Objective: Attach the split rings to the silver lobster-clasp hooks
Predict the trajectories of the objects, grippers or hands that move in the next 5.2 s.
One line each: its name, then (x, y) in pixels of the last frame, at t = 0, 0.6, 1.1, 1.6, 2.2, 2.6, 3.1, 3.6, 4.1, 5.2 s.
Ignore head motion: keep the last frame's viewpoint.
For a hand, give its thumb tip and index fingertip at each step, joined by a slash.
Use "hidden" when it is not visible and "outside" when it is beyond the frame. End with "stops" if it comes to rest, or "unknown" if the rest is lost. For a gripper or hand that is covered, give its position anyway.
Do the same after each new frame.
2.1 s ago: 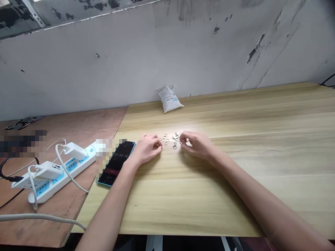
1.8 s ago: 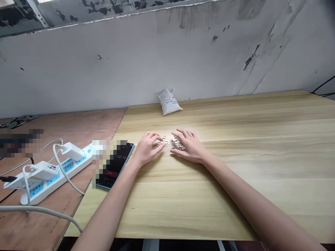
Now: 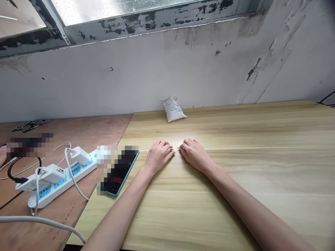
right hand: (180, 147)/(182, 151) (180, 147)/(180, 150) (176, 145)/(174, 149) (175, 150)/(175, 150) (175, 150)/(175, 150) (177, 149)/(177, 148) (177, 149)/(176, 149) (181, 144)/(181, 146) (181, 145)/(180, 147) (177, 150)/(175, 154)

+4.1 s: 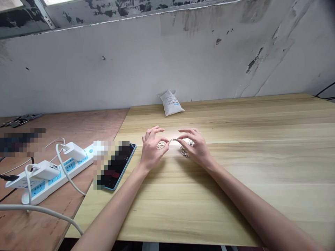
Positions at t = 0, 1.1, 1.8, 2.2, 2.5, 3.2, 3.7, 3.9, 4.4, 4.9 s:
right hand: (178, 139)/(177, 141) (174, 144)/(172, 148) (176, 142)/(174, 143) (177, 142)/(175, 143) (178, 141)/(176, 143) (176, 141)/(176, 146) (182, 139)/(178, 140) (185, 142)/(182, 143) (183, 144)/(183, 148) (183, 143)/(181, 144)

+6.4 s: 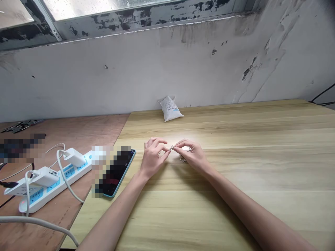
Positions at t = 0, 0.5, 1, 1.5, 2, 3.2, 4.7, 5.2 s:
left hand: (170, 150)/(168, 153) (170, 152)/(168, 152) (172, 153)/(173, 150) (165, 146)/(166, 147) (166, 153)/(168, 158) (168, 151)/(169, 151) stops
right hand: (175, 148)/(175, 151) (173, 151)/(172, 153) (176, 146)/(175, 150) (174, 148)/(175, 152) (173, 153)/(173, 158) (176, 146)/(177, 152) (179, 150)/(177, 153) (176, 148)/(174, 151)

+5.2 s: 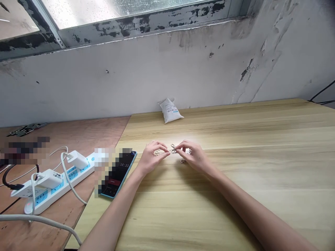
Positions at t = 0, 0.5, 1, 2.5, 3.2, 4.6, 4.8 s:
left hand: (170, 153)/(169, 153) (172, 153)/(170, 154) (171, 152)/(169, 154) (173, 156)/(173, 157) (159, 150)/(160, 150) (164, 151)/(165, 151) (165, 151)/(164, 151)
right hand: (176, 149)/(174, 151) (176, 149)/(174, 152) (176, 149)/(174, 152) (176, 152)/(174, 155) (179, 147)/(176, 147) (185, 155)/(187, 158) (182, 155)/(181, 156)

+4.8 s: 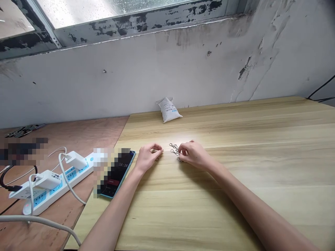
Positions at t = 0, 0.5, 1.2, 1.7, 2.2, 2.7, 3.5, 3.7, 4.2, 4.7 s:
silver lobster-clasp hook: (179, 153) (175, 150) (172, 150) (171, 152) (170, 150) (171, 152) (177, 146) hidden hidden hidden
metal split ring: (162, 150) (164, 152) (170, 153) (170, 153) (169, 151) (169, 153) hidden hidden hidden hidden
left hand: (163, 150)/(163, 150) (163, 151)/(164, 152) (170, 154)/(169, 155) (171, 153)/(169, 153) (171, 150)/(168, 150) (168, 153)/(168, 154) (154, 146)/(155, 144) (154, 148)/(155, 149) (155, 149)/(157, 151) (160, 149)/(162, 149)
right hand: (181, 154)/(180, 155) (176, 150)/(178, 155) (173, 150)/(171, 153) (169, 157)/(166, 155) (169, 153)/(165, 157) (172, 151)/(176, 160) (177, 145)/(179, 153) (182, 141)/(180, 147) (190, 147)/(189, 149) (190, 143)/(190, 148)

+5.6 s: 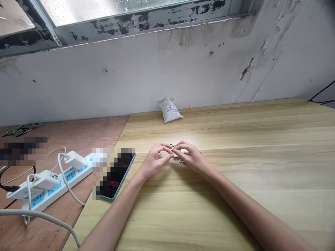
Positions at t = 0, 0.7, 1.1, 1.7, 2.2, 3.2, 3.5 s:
silver lobster-clasp hook: (173, 151) (170, 151) (172, 153) (174, 159) stops
silver lobster-clasp hook: hidden hidden hidden hidden (193, 155) (187, 147) (183, 146)
left hand: (173, 155)/(174, 155) (170, 151)/(170, 149) (171, 152)/(170, 153) (161, 155)/(161, 155) (160, 151)/(160, 153) (163, 148)/(162, 150) (164, 149)/(165, 150)
right hand: (174, 150)/(171, 154) (170, 154)/(168, 159) (172, 151)/(173, 161) (183, 142)/(182, 145) (196, 154)/(196, 157) (189, 147)/(190, 152) (183, 146)/(183, 147)

